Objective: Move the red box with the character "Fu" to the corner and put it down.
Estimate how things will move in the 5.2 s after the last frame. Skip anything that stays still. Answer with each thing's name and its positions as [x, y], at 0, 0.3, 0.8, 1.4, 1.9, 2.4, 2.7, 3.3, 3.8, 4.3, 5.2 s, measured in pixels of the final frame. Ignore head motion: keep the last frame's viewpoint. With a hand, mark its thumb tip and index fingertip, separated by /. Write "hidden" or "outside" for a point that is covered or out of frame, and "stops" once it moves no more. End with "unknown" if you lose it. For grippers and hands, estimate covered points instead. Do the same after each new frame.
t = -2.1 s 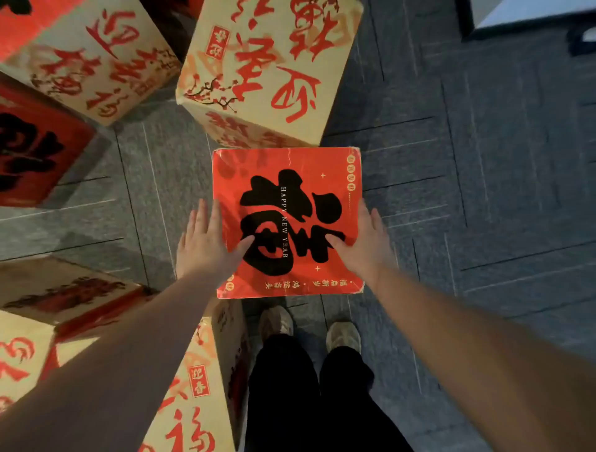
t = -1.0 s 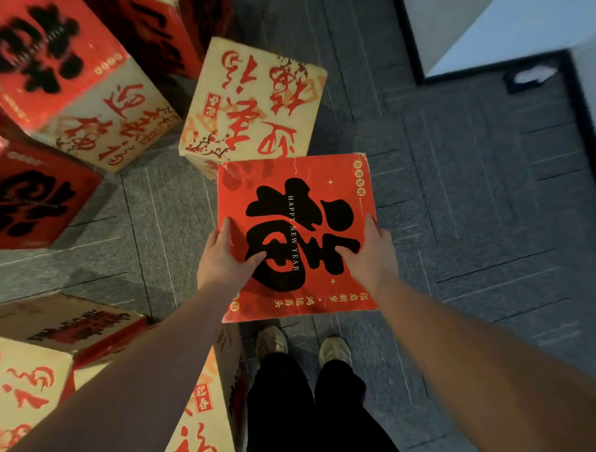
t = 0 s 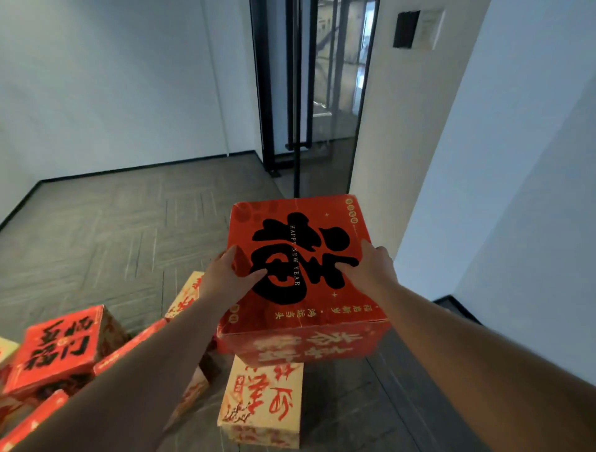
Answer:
red box with large black Fu character: [301, 278] [320, 215] [288, 165] [248, 131] [215, 114] [167, 97] [139, 94] [76, 88] [39, 90] [17, 97] [32, 141]
left hand: [265, 268]/[235, 242] [287, 199]/[258, 184] [258, 148]/[232, 141] [226, 118]/[210, 117] [197, 105]/[184, 107] [150, 89]/[140, 90] [122, 86]/[112, 87] [59, 84]/[49, 79] [22, 85]/[11, 85] [1, 96]/outside [24, 145]/[18, 145]
right hand: [336, 261]/[355, 247] [347, 195]/[361, 188] [303, 146]/[313, 143] [259, 119]/[266, 118] [220, 108]/[224, 108] [175, 91]/[180, 91] [146, 88]/[151, 88] [82, 86]/[86, 85] [49, 88]/[57, 89] [28, 99]/[36, 100] [48, 145]/[53, 145]

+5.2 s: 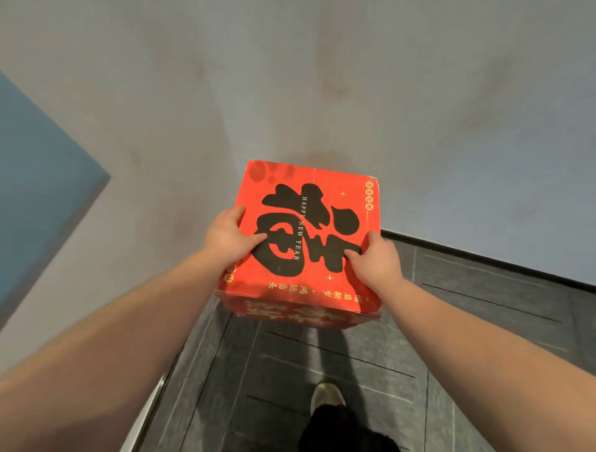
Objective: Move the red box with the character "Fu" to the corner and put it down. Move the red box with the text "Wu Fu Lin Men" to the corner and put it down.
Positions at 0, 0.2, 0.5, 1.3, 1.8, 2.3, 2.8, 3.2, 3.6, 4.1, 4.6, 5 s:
red box with large black Fu character: [303, 242] [299, 253] [296, 249] [283, 237] [268, 228] [263, 224] [256, 216] [256, 216] [256, 216] [256, 216] hidden hidden
left hand: [264, 235]/[241, 206] [268, 245]/[251, 221] [267, 242]/[253, 219] [256, 221]/[243, 204] [237, 209]/[226, 210] [232, 205]/[223, 209] [237, 231]/[226, 219] [214, 234]/[202, 217] [4, 346]/outside unknown
right hand: [346, 249]/[362, 245] [333, 260]/[345, 256] [324, 258]/[336, 253] [306, 240]/[323, 230] [288, 226]/[306, 215] [281, 225]/[303, 212] [286, 240]/[299, 233] [279, 236]/[299, 230] [181, 262]/[216, 228] unknown

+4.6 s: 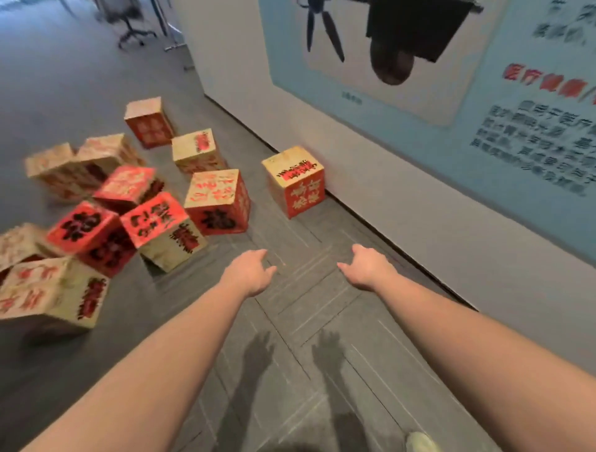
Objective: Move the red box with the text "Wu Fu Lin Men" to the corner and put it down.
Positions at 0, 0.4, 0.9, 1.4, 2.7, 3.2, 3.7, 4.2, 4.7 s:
red box with Wu Fu Lin Men text: [165, 231] [165, 231] [165, 231] [165, 231] [165, 236] [163, 237] [156, 232] [204, 245] [285, 284]
left hand: [276, 264]/[264, 248] [173, 242]/[163, 236] [112, 201]/[103, 202] [106, 194]/[95, 194] [143, 225]/[125, 224] [136, 225]/[120, 224] [125, 218]/[111, 211] [171, 228]/[168, 213] [258, 264]/[264, 239]
right hand: [338, 262]/[352, 254] [222, 217]/[237, 211] [152, 184]/[167, 181] [128, 182]/[141, 175] [159, 214]/[167, 201] [158, 213]/[165, 202] [153, 210]/[165, 199] [200, 229]/[216, 221] [286, 287]/[307, 287]

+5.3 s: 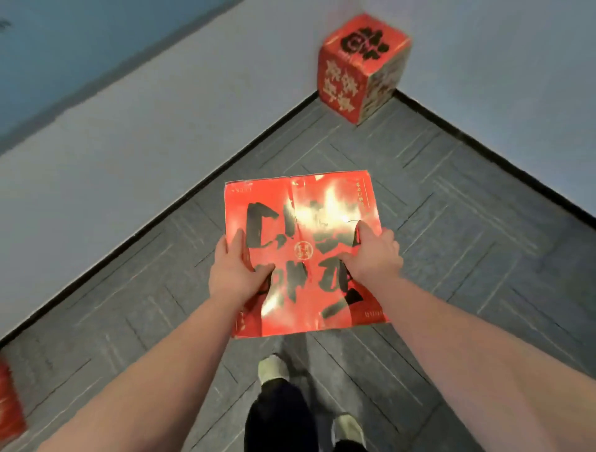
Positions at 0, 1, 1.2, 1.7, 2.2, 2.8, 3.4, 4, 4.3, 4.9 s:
red box with Wu Fu Lin Men text: [304, 252] [462, 102] [467, 87] [452, 82] [444, 95] [441, 93] [432, 85] [423, 79] [422, 79] [415, 71]
left hand: [272, 263]/[244, 228] [434, 98]/[431, 68] [439, 81]/[438, 53] [432, 74]/[433, 53] [428, 88]/[428, 69] [425, 87]/[426, 69] [415, 79]/[415, 61] [408, 73]/[406, 54] [403, 75]/[400, 59] [394, 50]/[387, 43]
right hand: [340, 251]/[358, 231] [488, 114]/[514, 109] [490, 97]/[515, 95] [468, 92]/[490, 93] [459, 104]/[478, 104] [455, 102]/[474, 100] [445, 93]/[463, 92] [433, 88]/[452, 87] [430, 89]/[449, 87] [419, 65]/[428, 68]

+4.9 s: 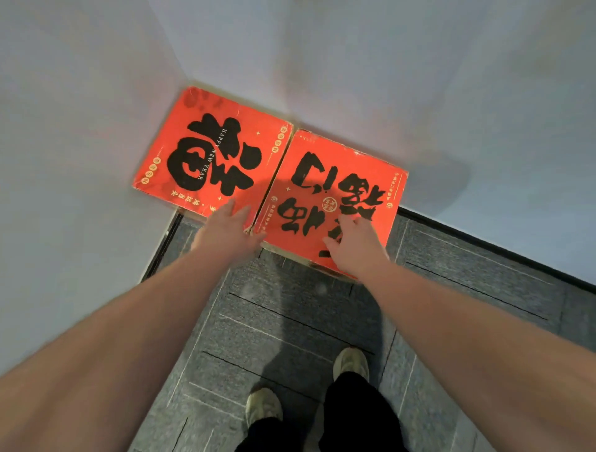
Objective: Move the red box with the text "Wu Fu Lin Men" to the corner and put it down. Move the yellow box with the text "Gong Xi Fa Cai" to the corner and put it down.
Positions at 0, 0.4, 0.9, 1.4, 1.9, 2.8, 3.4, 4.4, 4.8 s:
left hand: [267, 228]/[247, 197] [132, 317]/[119, 296] outside outside unknown
right hand: [325, 235]/[340, 218] [201, 286]/[225, 277] outside outside unknown

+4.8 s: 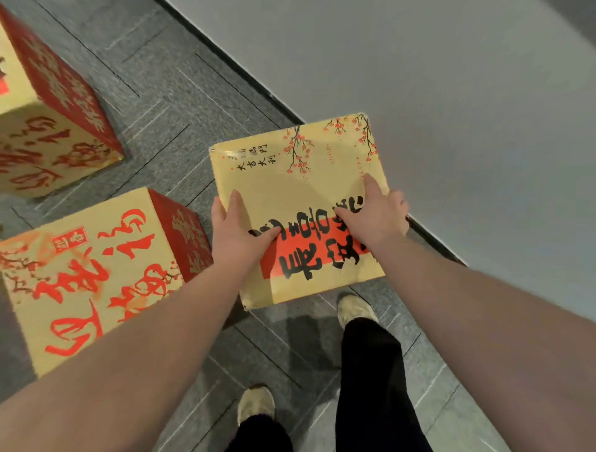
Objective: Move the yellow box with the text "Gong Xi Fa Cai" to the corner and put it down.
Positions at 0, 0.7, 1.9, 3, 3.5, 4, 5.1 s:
yellow box with calligraphy and plum blossoms: [298, 211] [384, 314] outside outside outside outside outside
left hand: [278, 222]/[231, 184] [420, 388]/[413, 322] outside outside outside outside outside
right hand: [336, 205]/[368, 174] [478, 419]/[519, 413] outside outside outside outside outside

